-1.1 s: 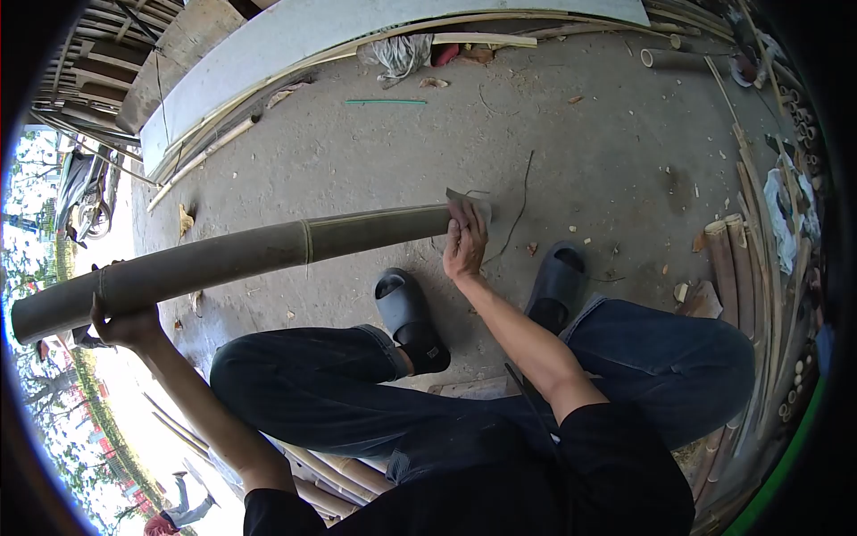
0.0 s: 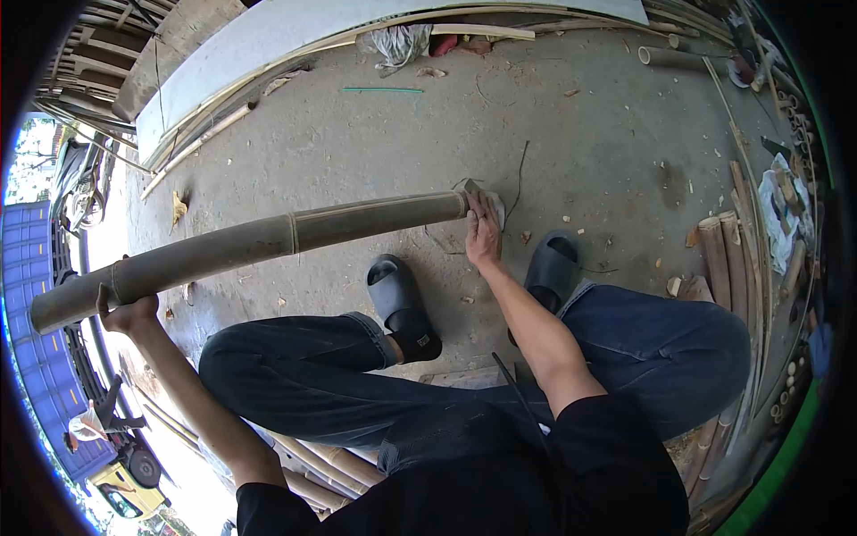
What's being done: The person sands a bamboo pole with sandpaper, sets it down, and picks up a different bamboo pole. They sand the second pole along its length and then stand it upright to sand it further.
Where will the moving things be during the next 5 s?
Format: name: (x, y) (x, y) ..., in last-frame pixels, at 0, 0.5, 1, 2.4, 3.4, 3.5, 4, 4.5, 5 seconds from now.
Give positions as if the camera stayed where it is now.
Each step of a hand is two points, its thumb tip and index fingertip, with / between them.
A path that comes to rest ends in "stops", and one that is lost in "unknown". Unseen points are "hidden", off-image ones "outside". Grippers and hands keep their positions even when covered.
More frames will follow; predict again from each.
long thick bamboo pole: (268, 239) (272, 240) (274, 251) (278, 241) (274, 239) (270, 237) (218, 253) (258, 242) (275, 238)
piece of sandpaper: (482, 201) (424, 206) (430, 230) (424, 193) (421, 186) (441, 189) (274, 236) (466, 192) (376, 209)
left hand: (102, 289)/(114, 262) (86, 318)/(89, 258) (77, 289)/(94, 258) (76, 332)/(70, 275) (73, 301)/(82, 267) (73, 295)/(83, 268) (78, 281)/(86, 268) (80, 284)/(88, 266) (100, 274)/(110, 275)
right hand: (470, 210)/(467, 193) (426, 209)/(419, 192) (404, 261)/(412, 217) (414, 207)/(416, 173) (397, 235)/(414, 201) (419, 233)/(431, 202) (272, 258)/(258, 216) (457, 190)/(456, 176) (336, 238)/(341, 199)

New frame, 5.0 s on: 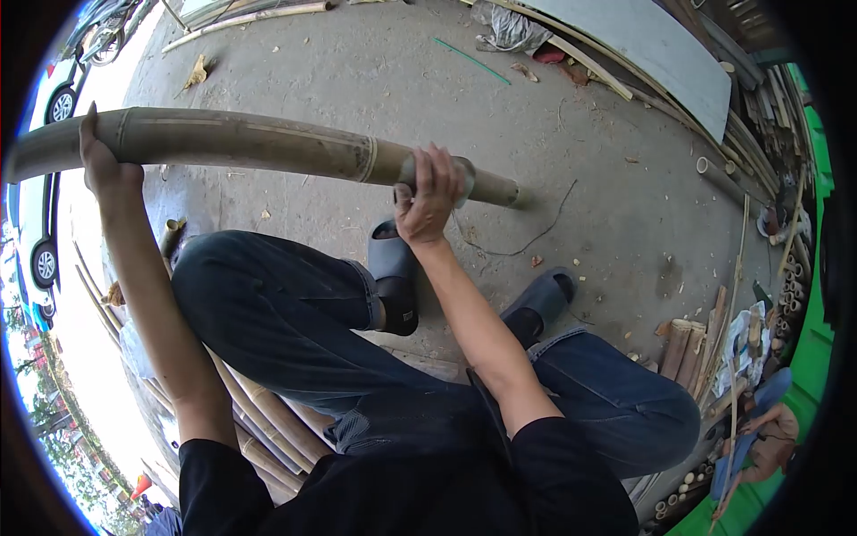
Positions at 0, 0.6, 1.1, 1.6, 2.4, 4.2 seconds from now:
long thick bamboo pole: (315, 150) (308, 155) (329, 162) (339, 184) (289, 154) outside
piece of sandpaper: (453, 177) hidden hidden hidden (439, 189) hidden
left hand: (96, 105)/(105, 112) (62, 141)/(86, 96) (61, 142)/(88, 79) unknown
right hand: (397, 184)/(420, 147) (342, 131)/(330, 134) (441, 170)/(428, 169) (463, 205)/(450, 210) (355, 135)/(353, 143) outside

